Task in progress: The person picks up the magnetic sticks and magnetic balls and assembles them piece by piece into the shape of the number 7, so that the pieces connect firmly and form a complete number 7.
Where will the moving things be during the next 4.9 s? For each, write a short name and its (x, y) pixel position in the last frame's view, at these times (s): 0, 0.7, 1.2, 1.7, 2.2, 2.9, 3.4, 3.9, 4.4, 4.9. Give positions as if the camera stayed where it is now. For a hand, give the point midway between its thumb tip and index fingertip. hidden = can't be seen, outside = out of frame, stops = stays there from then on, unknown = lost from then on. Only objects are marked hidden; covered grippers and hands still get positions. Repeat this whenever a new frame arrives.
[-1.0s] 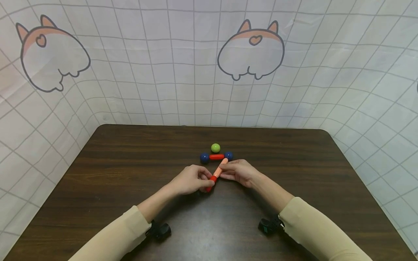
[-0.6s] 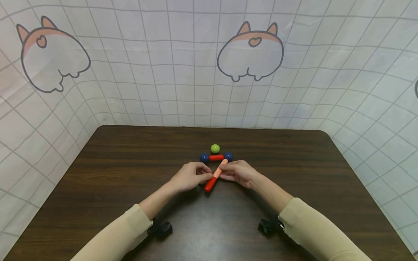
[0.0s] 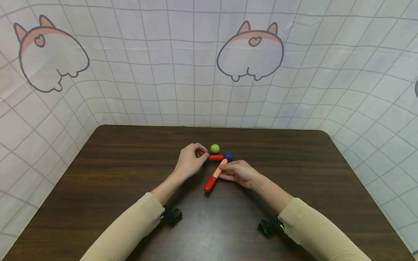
green magnetic ball: (215, 149) (215, 149) (216, 148) (213, 146) (210, 145) (202, 145) (198, 148) (198, 156) (196, 165) (197, 175)
left hand: (207, 153) (213, 146) (217, 145) (215, 144) (212, 143) (204, 143) (201, 146) (201, 154) (199, 163) (200, 174)

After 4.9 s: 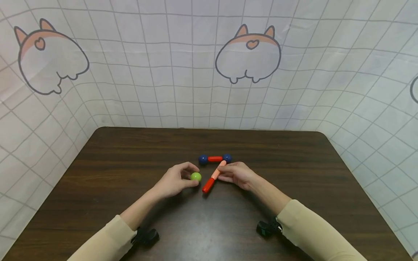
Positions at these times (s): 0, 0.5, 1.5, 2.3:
green magnetic ball: (196, 177) (195, 187) (201, 196) (198, 198)
left hand: (199, 175) (198, 185) (204, 195) (202, 197)
right hand: (218, 167) (218, 167) (218, 167) (227, 169)

